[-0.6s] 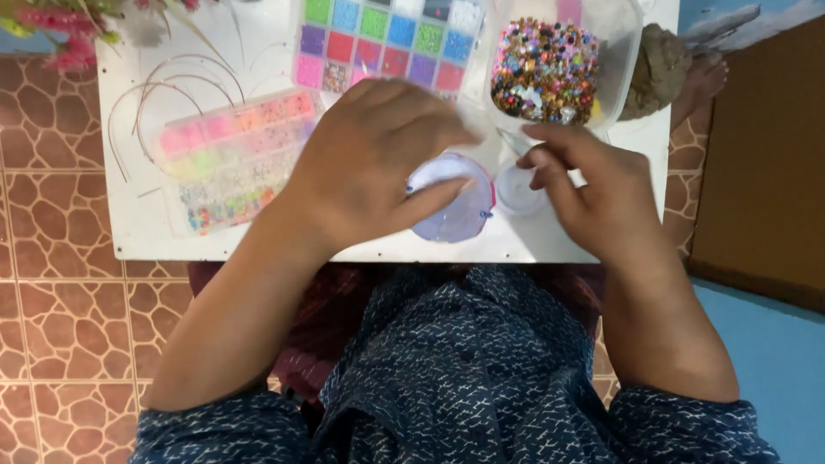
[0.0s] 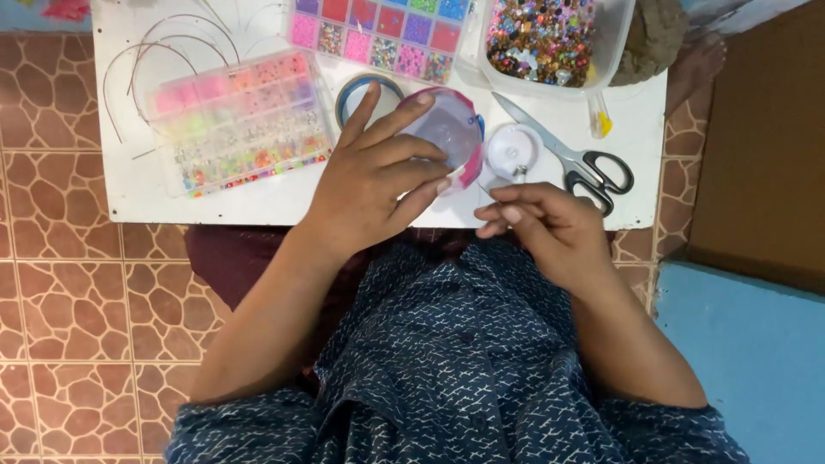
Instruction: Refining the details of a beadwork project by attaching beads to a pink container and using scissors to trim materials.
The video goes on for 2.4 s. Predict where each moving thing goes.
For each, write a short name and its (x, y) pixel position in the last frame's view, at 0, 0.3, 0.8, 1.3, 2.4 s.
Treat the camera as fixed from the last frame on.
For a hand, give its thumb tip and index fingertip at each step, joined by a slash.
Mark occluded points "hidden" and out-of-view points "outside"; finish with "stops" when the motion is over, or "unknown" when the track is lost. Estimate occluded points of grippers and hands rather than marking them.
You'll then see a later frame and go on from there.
thin clear beading thread: (486, 191) (476, 190) (471, 194) (476, 190) (467, 185)
right hand: (511, 215)/(499, 194) (490, 207)/(483, 189) (480, 211)/(470, 190) (489, 206)/(476, 185) (484, 201)/(471, 189)

